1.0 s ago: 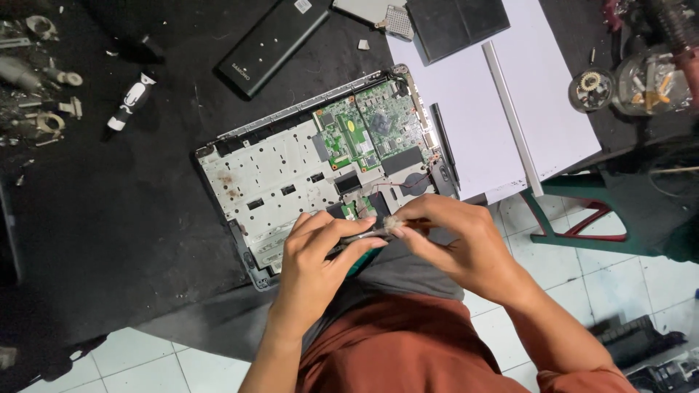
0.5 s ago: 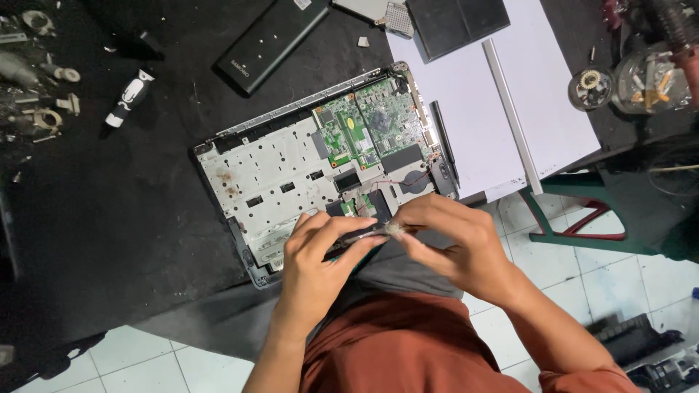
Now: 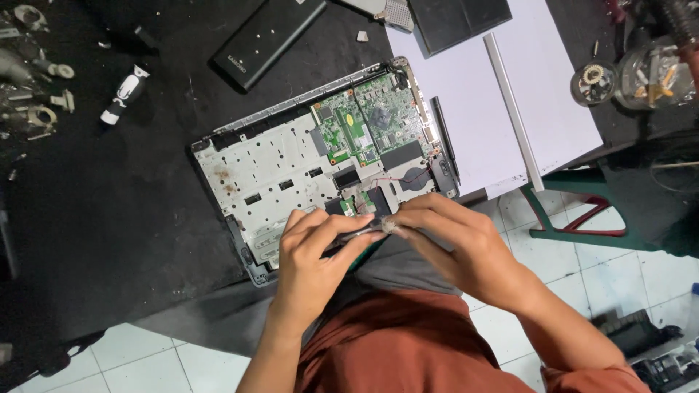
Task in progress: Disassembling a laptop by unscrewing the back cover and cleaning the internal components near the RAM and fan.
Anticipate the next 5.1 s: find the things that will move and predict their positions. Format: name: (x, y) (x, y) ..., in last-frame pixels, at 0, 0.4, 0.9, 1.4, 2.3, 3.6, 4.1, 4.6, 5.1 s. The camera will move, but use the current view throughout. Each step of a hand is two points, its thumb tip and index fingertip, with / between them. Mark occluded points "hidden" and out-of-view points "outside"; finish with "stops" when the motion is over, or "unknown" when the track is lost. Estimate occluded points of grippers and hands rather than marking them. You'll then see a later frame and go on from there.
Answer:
small metal laptop cooling fan: (358, 231) (363, 232) (359, 227) (360, 228) (366, 231) (359, 207) (381, 220) (381, 216) (382, 206)
orange-handled paintbrush: (413, 228) (419, 225) (429, 217) (420, 220) (410, 224) (428, 187) (437, 179) (437, 177) (446, 177)
left hand: (380, 237)/(370, 222) (381, 240)/(374, 226) (379, 235)/(370, 220) (378, 237)/(371, 218) (375, 242)/(374, 215) (335, 166)/(358, 192) (363, 188)/(372, 204) (360, 185)/(370, 193) (360, 172)/(367, 186)
right hand: (405, 241)/(392, 220) (405, 239)/(395, 225) (401, 229)/(391, 218) (400, 235)/(387, 220) (413, 237)/(408, 225) (484, 122)/(461, 181) (489, 120)/(468, 175) (489, 124)/(468, 174) (497, 124)/(476, 178)

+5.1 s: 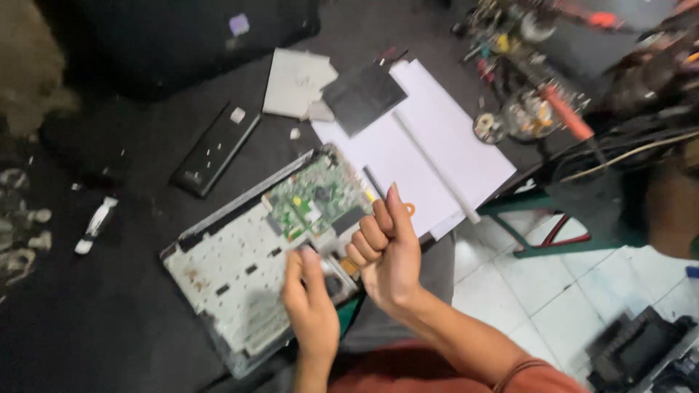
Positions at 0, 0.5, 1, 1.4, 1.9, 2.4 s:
small metal laptop cooling fan: (334, 282) (314, 278) (318, 281) (311, 281) (302, 274) (313, 270)
orange-handled paintbrush: (371, 243) (360, 250) (356, 248) (359, 251) (384, 274) hidden
left hand: (307, 258)/(319, 267) (291, 253)/(309, 278) (288, 252)/(308, 279) (278, 257)/(285, 260) (277, 285)/(292, 255) (293, 292)/(293, 268)
right hand: (394, 193)/(395, 237) (385, 190)/(387, 238) (373, 191)/(379, 237) (370, 193)/(382, 238) (402, 280)/(379, 270) (342, 318)/(357, 314)

